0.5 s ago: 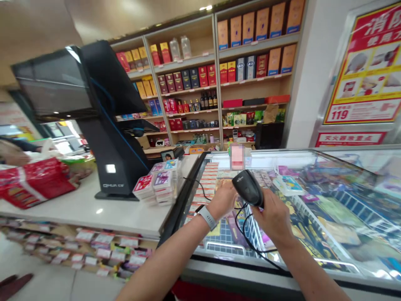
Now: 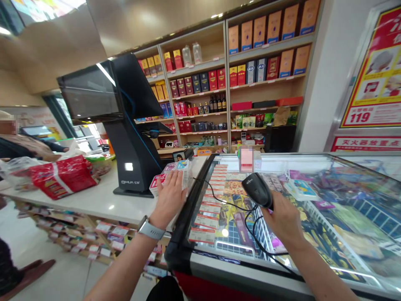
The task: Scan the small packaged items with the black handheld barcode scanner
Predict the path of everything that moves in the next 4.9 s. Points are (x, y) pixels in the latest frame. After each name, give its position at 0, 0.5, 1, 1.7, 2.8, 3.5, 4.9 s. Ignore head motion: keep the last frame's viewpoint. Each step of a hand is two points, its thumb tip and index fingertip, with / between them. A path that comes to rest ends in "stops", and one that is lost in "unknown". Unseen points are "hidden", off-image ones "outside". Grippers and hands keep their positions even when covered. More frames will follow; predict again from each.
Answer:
black handheld barcode scanner: (258, 190) (256, 190) (255, 191) (256, 190) (250, 194) stops
left hand: (186, 188)/(184, 173) (174, 188)/(181, 179) (176, 184)/(183, 175) (227, 182)/(224, 179) (227, 185)/(223, 174) stops
right hand: (265, 202)/(266, 193) (265, 203)/(264, 193) (264, 204)/(263, 193) (266, 203)/(264, 193) (261, 206)/(257, 195) stops

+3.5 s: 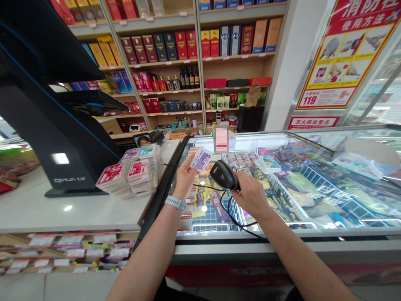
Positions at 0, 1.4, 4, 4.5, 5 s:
black handheld barcode scanner: (224, 176) (225, 176) (230, 171) stops
small plastic box with purple label: (200, 161) (201, 160) hidden hidden (254, 163)
right hand: (234, 186)/(231, 177) (235, 187)/(231, 177) (239, 181)/(238, 172) (241, 181)/(240, 171) (239, 181)/(237, 173)

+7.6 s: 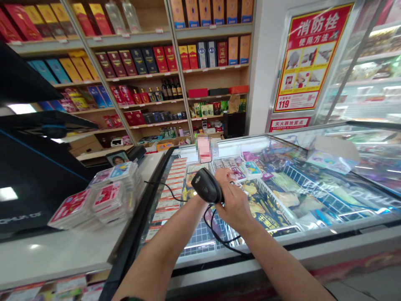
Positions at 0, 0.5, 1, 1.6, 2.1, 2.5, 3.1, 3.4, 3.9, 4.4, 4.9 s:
black handheld barcode scanner: (207, 186) (208, 186) (210, 186) (216, 189) (218, 188) (218, 187) stops
small plastic box with red label: (107, 195) (107, 195) (107, 195) (107, 197) (107, 199) (133, 195) (157, 188) (169, 188) (162, 192) (162, 191) (171, 188)
right hand: (219, 196)/(215, 187) (218, 196)/(216, 187) (220, 197)/(216, 188) (226, 197)/(221, 188) (228, 198)/(222, 188) stops

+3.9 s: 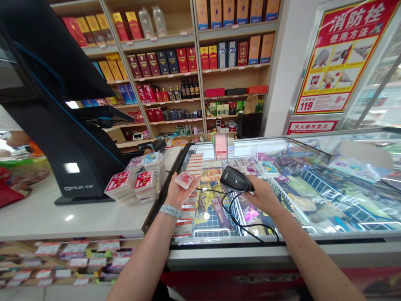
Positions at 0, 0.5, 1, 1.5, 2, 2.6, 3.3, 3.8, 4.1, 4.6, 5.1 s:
small plastic box with red label: (184, 180) (185, 179) (192, 178) (194, 172) (196, 168) stops
left hand: (177, 171)/(189, 171) (175, 169)/(187, 168) (179, 172)/(192, 170) (190, 173)/(192, 172) (195, 174)/(195, 171) (196, 174)/(194, 171) stops

